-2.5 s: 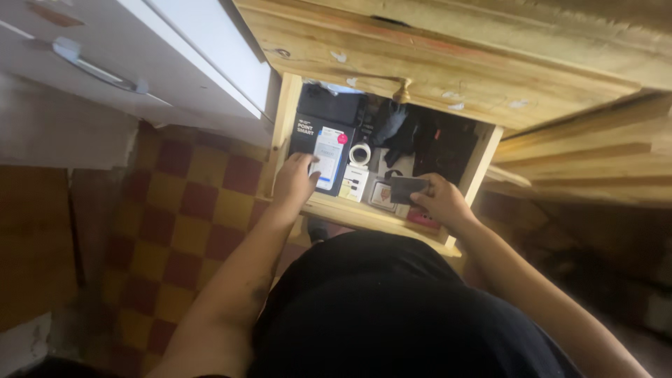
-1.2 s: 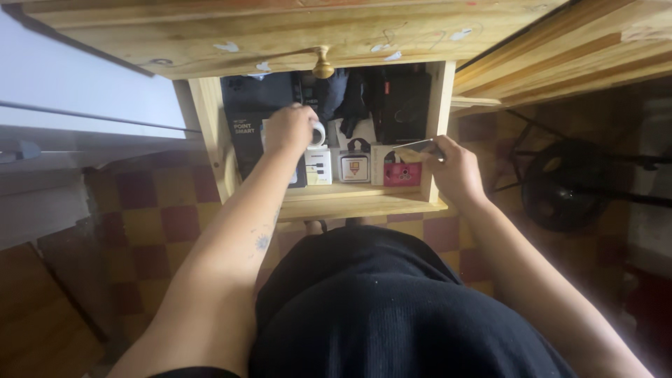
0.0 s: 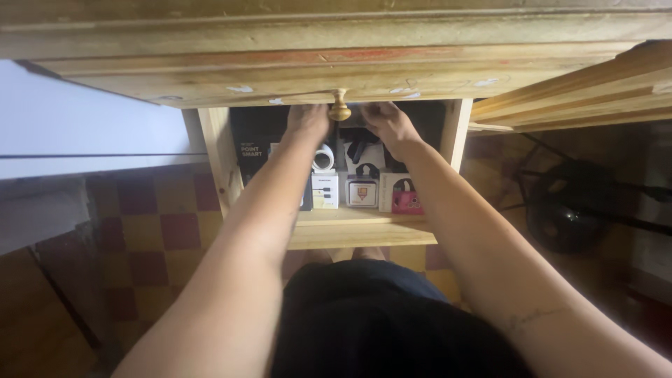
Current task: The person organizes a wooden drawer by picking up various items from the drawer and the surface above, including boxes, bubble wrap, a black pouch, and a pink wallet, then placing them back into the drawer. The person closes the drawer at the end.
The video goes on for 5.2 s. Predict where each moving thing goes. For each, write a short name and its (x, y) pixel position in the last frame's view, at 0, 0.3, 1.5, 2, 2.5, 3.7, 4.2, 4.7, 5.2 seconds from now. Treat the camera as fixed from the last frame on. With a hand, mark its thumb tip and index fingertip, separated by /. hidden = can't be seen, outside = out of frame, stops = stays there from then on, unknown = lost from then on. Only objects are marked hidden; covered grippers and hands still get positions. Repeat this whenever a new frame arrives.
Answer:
flat dark gray phone part: hidden hidden (371, 137) (380, 182) (411, 191) (315, 309) (306, 320) (300, 262) hidden
white padded LCD envelope: hidden hidden (345, 187) (366, 244) (327, 247) (269, 265) (283, 265) (291, 257) (316, 246)
left hand: (322, 105)/(321, 90) (342, 92)/(336, 81) (316, 175)/(315, 172) (381, 252)/(330, 186) (362, 267)/(313, 214) (299, 258)/(257, 251) (309, 263)/(264, 249) (321, 254)/(273, 200) (325, 276)/(312, 204)
right hand: (366, 113)/(364, 109) (372, 110)/(367, 100) (377, 144)/(368, 134) (385, 195)/(375, 189) (424, 202)/(422, 190) (332, 311)/(360, 299) (311, 331)/(301, 300) (309, 276)/(321, 270) (331, 251)/(340, 224)

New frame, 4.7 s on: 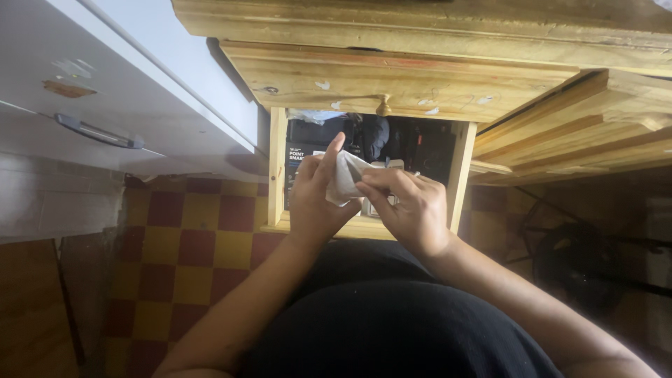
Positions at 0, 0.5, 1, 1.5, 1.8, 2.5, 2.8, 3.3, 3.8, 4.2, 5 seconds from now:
white padded LCD envelope: (344, 180) (349, 207) (361, 179) (434, 183) (420, 195) (429, 194) (439, 192) (460, 183) (442, 181) (426, 183) (378, 133)
bunch of flat black gloves: (374, 134) (374, 134) (374, 134) (374, 134) (374, 134) (374, 134) (374, 134) (374, 134) (392, 137) (364, 145) (311, 198)
left hand: (360, 196)/(339, 136) (356, 225)/(351, 173) (359, 191)/(351, 178) (349, 172)/(343, 154) (369, 172)/(349, 143) (365, 165)/(355, 129) (359, 145)/(358, 143) (350, 155)/(350, 135) (394, 144)/(382, 122) (358, 109)/(359, 117) (294, 189)/(306, 184)
right hand: (359, 187)/(370, 180) (360, 214)/(369, 196) (373, 192)/(392, 165) (432, 192)/(436, 187) (420, 204)/(425, 200) (429, 204)/(435, 199) (437, 202)/(442, 196) (457, 193)/(462, 184) (440, 191)/(447, 182) (431, 185)/(435, 181) (397, 136)/(403, 123)

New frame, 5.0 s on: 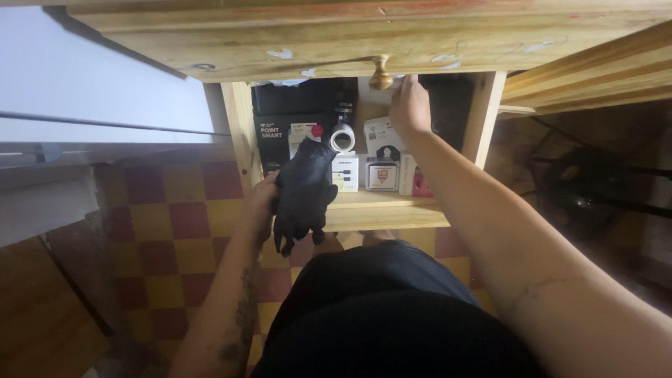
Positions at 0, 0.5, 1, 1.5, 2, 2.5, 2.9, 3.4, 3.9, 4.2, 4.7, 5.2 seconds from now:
white padded LCD envelope: (376, 92) (371, 98) (371, 107) (371, 107) hidden hidden hidden hidden hidden hidden hidden hidden
bunch of flat black gloves: (304, 193) (304, 193) (312, 190) (339, 155) (377, 111) (376, 112) (376, 110) (375, 101) stops
left hand: (282, 185)/(295, 173) (277, 189)/(294, 173) (287, 185)/(303, 169) (317, 162)/(318, 141) (357, 117)/(361, 84) (357, 106)/(362, 72) (360, 114)/(362, 69) (358, 169)/(353, 124) (335, 216)/(332, 190) (328, 221)/(326, 196) (337, 210)/(337, 184) (397, 227)/(390, 171)
right hand: (400, 92)/(407, 73) (386, 84)/(390, 75) (379, 101)/(371, 83) (385, 109)/(387, 96) (389, 111)/(407, 75) (389, 111)/(380, 90) (385, 112)/(376, 91) (400, 140)/(403, 102) unknown

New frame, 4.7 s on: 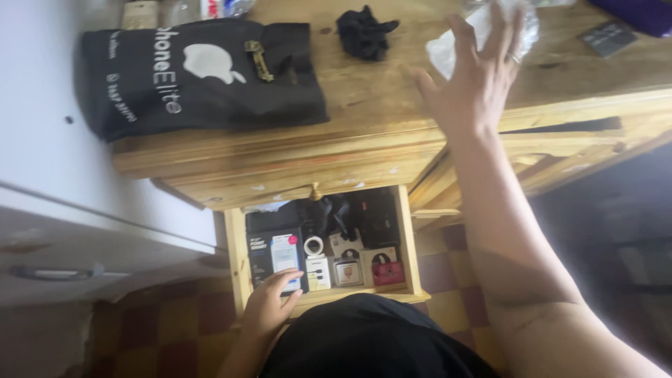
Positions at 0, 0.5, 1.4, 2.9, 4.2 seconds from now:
clear bubble wrap pouch: (481, 40) (436, 120) (334, 239) (320, 276) (337, 262)
left hand: (300, 291)/(299, 271) (327, 280)/(321, 245) (298, 269)/(292, 246) (312, 301)/(309, 289) (317, 283)/(321, 279)
right hand: (417, 74)/(447, 23) (478, 140)/(469, 137) (373, 231)/(375, 237) (340, 303)/(342, 300) (356, 280)/(350, 263)

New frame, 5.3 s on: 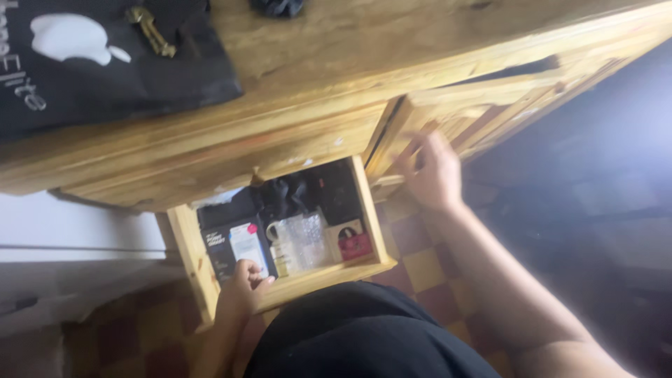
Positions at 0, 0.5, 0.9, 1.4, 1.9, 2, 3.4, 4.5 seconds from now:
brass keys: (150, 30) (150, 30) (150, 30) (135, 17) outside outside outside hidden
clear and blue plastic packet of safety glasses: hidden hidden hidden outside outside outside (208, 169) (264, 257)
left hand: (271, 279)/(255, 270) (284, 281)/(267, 276) (275, 298)/(257, 292) (248, 282)/(231, 275) (181, 261)/(164, 250) (181, 261)/(166, 250) (108, 226)/(129, 174) (178, 261)/(199, 255)
right hand: (395, 158)/(406, 138) (367, 47)/(379, 24) (249, 10)/outside (133, 33)/(146, 15) outside outside (185, 210)/(176, 176) (299, 275)/(297, 240)

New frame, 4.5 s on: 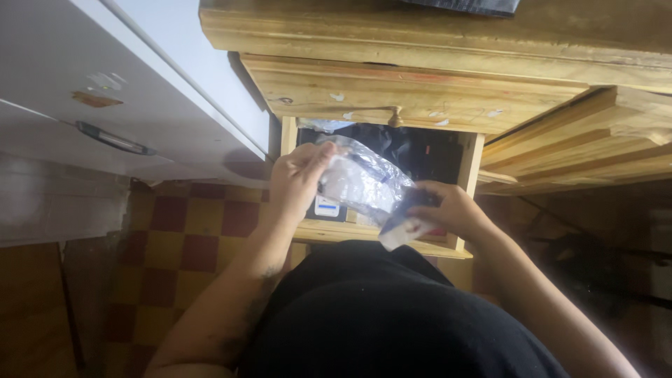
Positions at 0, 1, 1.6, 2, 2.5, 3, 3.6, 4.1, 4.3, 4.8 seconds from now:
clear and blue plastic packet of safety glasses: (366, 187) (370, 164) (364, 187) (355, 200) (356, 181) (333, 192) (379, 178) (388, 158) (378, 157) (383, 167)
left hand: (332, 150)/(342, 154) (375, 192)/(363, 147) (367, 166)/(369, 152) (342, 169)/(352, 168) (350, 182)/(357, 185) (377, 220)/(377, 220) (351, 190)/(349, 172) (363, 164)/(353, 156) (358, 164)/(345, 154) (363, 169)/(366, 154)
right hand: (407, 215)/(411, 184) (393, 155)/(391, 139) (383, 166)/(387, 141) (392, 179)/(379, 175) (361, 211)/(359, 178) (387, 188)/(369, 189) (401, 191)/(401, 180) (410, 161)/(418, 151) (404, 165)/(410, 156) (415, 162)/(420, 155)

